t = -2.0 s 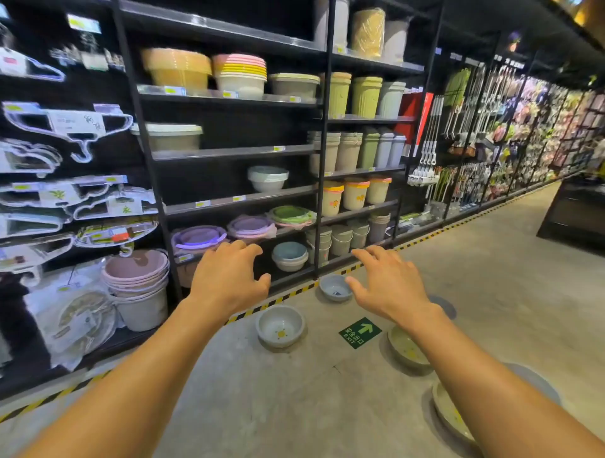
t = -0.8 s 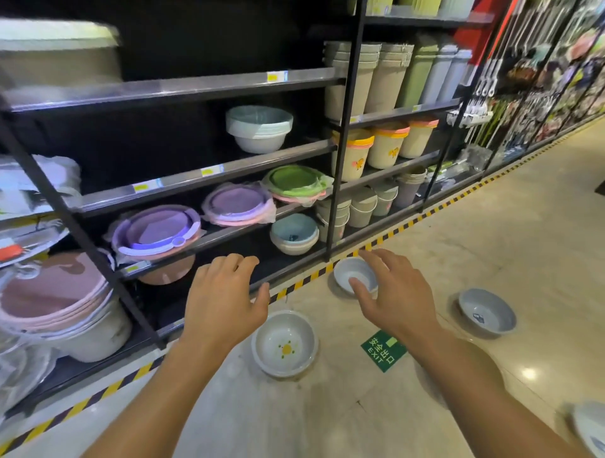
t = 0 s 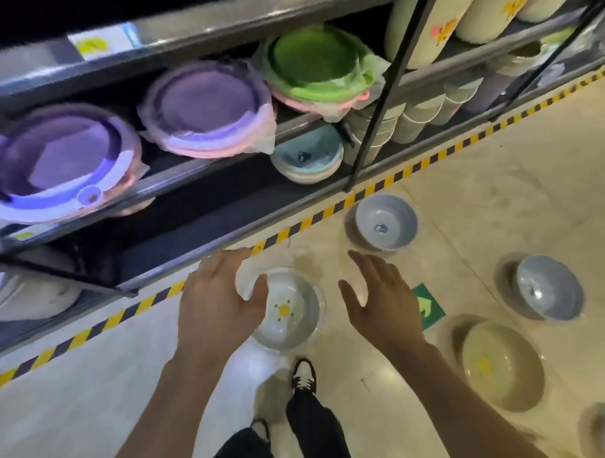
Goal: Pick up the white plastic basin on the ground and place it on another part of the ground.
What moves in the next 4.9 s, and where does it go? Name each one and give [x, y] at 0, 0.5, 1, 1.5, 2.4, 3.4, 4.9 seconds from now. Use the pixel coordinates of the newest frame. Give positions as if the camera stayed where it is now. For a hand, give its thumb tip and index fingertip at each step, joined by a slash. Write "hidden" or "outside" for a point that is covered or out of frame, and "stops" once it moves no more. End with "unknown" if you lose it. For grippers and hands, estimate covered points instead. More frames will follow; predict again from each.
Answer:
white plastic basin: [283, 309] [283, 309] [281, 309] [299, 285] outside outside outside
left hand: [261, 276]/[250, 254] [264, 289]/[259, 277] [256, 312]/[252, 291] [256, 283]/[261, 259] outside outside outside
right hand: [342, 281]/[350, 253] [315, 291]/[322, 277] [316, 307]/[321, 290] [343, 284]/[350, 267] outside unknown

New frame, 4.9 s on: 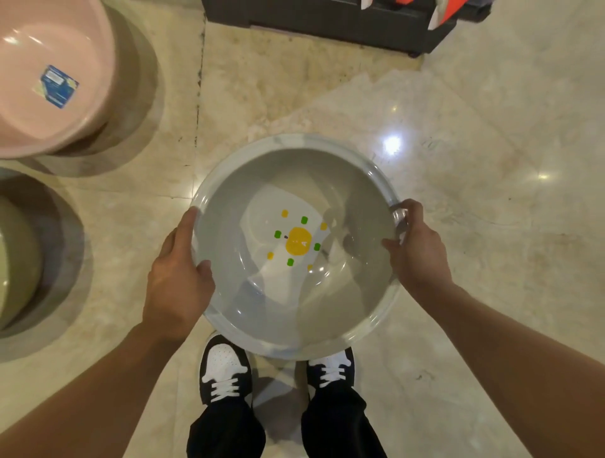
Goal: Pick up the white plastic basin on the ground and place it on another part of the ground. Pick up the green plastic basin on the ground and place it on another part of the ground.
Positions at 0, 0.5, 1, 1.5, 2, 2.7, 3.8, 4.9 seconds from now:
white plastic basin: [297, 246] [271, 240] stops

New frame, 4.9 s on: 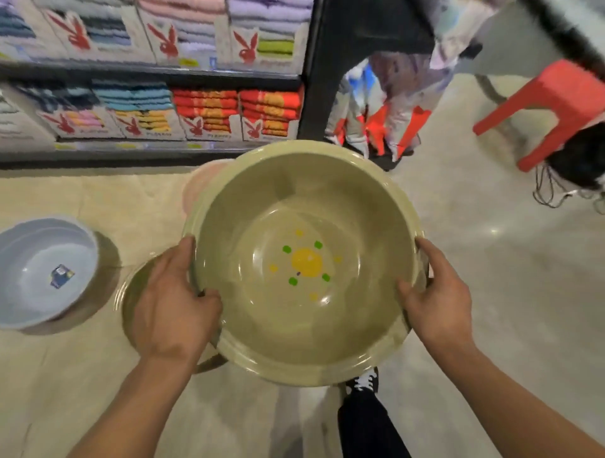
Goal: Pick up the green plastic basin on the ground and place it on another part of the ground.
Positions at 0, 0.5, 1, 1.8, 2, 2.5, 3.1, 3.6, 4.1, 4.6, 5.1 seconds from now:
green plastic basin: [304, 262] [387, 243] [375, 255] [374, 260] [374, 260] [374, 260] [374, 260] [374, 260] [374, 260] hidden hidden
green plastic basin: [137, 307] [137, 307] [137, 307] [137, 307] [137, 307] [137, 307] [137, 307] [196, 307] [256, 247] [381, 231] [377, 254]
left hand: [211, 294]/[189, 232] [346, 237]/[344, 207] [343, 249]/[341, 226] [326, 206]/[316, 186] [292, 188]/[272, 162] [131, 274]/[90, 255] [125, 317]/[104, 294] [136, 340]/[126, 302] [192, 251]/[190, 202] [332, 212]/[348, 175] [338, 234]/[351, 212]
right hand: [400, 283]/[416, 239] [456, 261]/[465, 239] [432, 276]/[442, 258] [423, 211]/[426, 196] [391, 178]/[390, 155] [242, 209]/[239, 177] [220, 274]/[216, 247] [245, 284]/[233, 258] [329, 241]/[327, 207] [452, 260]/[465, 230] [432, 287]/[441, 265]

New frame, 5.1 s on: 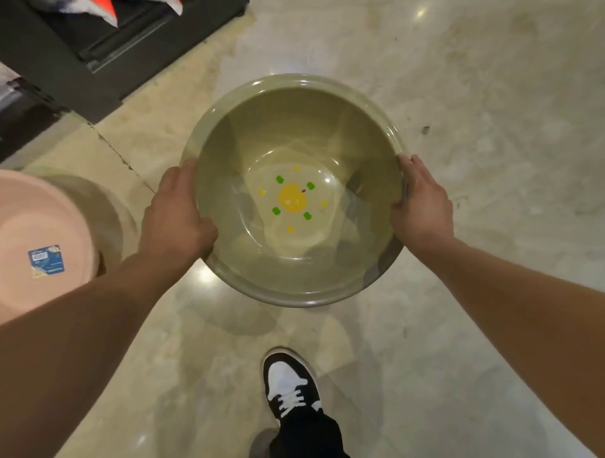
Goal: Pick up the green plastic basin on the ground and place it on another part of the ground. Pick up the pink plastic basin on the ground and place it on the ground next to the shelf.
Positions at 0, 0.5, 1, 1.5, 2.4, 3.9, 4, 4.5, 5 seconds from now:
green plastic basin: [297, 191] [293, 190] [286, 208] stops
pink plastic basin: [38, 250] [38, 250] [38, 250] [38, 250] [67, 239] hidden hidden hidden hidden
left hand: [203, 221]/[197, 161] [217, 224]/[202, 170] [167, 229]/[141, 181] outside outside unknown
right hand: [408, 204]/[404, 153] [388, 207]/[388, 160] [323, 205]/[328, 162] outside [67, 224]/[21, 197] unknown

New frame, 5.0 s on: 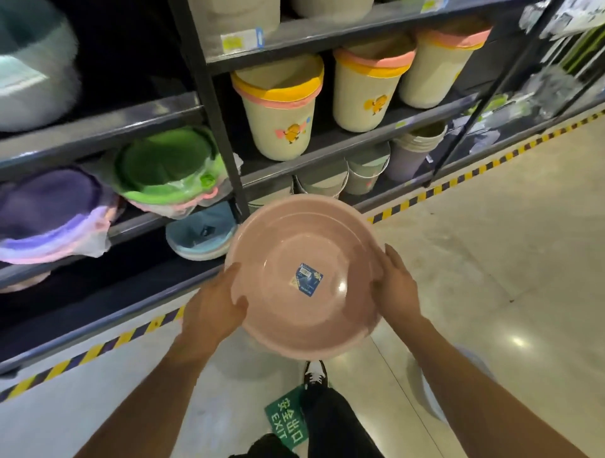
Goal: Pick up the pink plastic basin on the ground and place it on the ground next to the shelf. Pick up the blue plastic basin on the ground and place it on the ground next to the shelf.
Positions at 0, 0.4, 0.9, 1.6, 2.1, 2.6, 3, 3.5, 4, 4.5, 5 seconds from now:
pink plastic basin: [305, 277] [286, 270] [290, 296] [286, 296] [295, 304] stops
left hand: [241, 295]/[235, 262] [249, 285]/[243, 266] [266, 308]/[261, 295] [266, 305]/[260, 292] [320, 245]/[315, 232] [509, 252]/[523, 212] outside outside outside outside outside
right hand: [378, 280]/[375, 246] [333, 276]/[331, 253] [316, 295]/[319, 282] [314, 301]/[315, 287] [367, 256]/[378, 243] outside unknown

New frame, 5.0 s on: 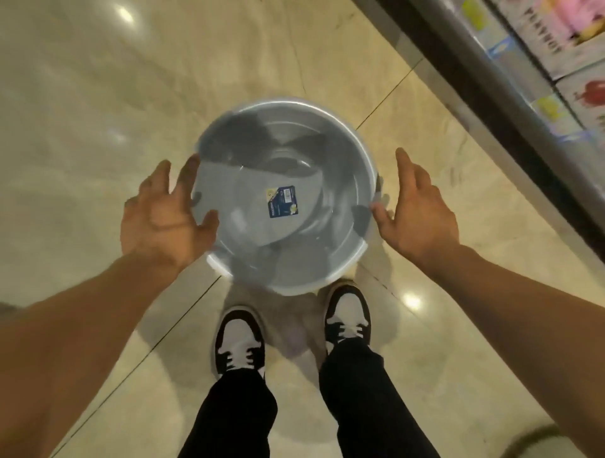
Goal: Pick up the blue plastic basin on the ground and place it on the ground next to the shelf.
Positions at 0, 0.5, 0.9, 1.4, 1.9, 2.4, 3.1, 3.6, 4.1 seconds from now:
blue plastic basin: [285, 195] [281, 185] [172, 37] hidden hidden hidden hidden outside outside
left hand: [213, 213]/[191, 158] [204, 224]/[191, 164] outside unknown
right hand: [369, 200]/[402, 148] [375, 199]/[392, 144] [423, 14]/outside unknown

